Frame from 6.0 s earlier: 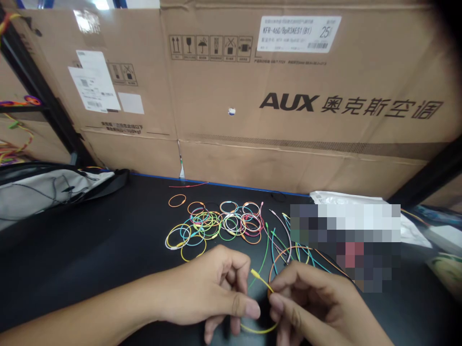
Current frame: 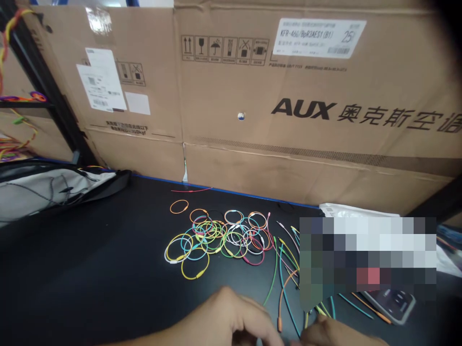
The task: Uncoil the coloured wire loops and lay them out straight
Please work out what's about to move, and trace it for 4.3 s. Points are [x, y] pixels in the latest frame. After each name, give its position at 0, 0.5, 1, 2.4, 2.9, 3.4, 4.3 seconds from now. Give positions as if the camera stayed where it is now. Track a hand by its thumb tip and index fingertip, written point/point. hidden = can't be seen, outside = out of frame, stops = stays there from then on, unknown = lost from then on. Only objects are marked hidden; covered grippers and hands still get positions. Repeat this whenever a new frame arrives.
orange wire loop: hidden outside [304, 283] hidden hidden hidden hidden
pink-red wire loop: [253, 253] [253, 253] [253, 253] [284, 335] [296, 340] [334, 311] [323, 332]

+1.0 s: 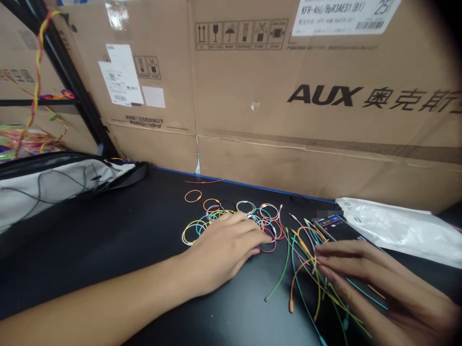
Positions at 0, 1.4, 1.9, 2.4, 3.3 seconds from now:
pink-red wire loop: [268, 240] [296, 308] [308, 314] [346, 296] [334, 312]
left hand: [262, 252]/[271, 248] [300, 321]/[297, 325] outside/[290, 311] [266, 262]/[274, 249] [255, 247]/[266, 268]
right hand: [323, 273]/[315, 269] [298, 310]/[294, 322] [309, 286]/[309, 312] [314, 252]/[311, 240] [310, 260]/[303, 232]

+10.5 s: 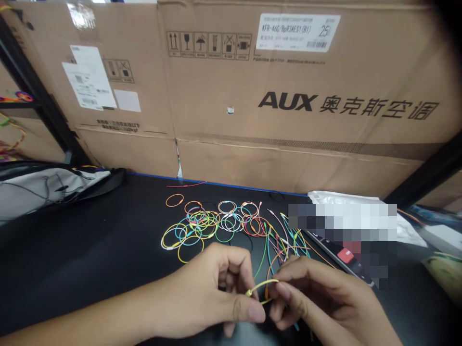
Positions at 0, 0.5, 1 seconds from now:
pale yellow wire loop: [266, 286] [274, 280] [295, 255]
left hand: [280, 327]/[253, 301] [271, 300]/[246, 283] [226, 236]/[228, 229]

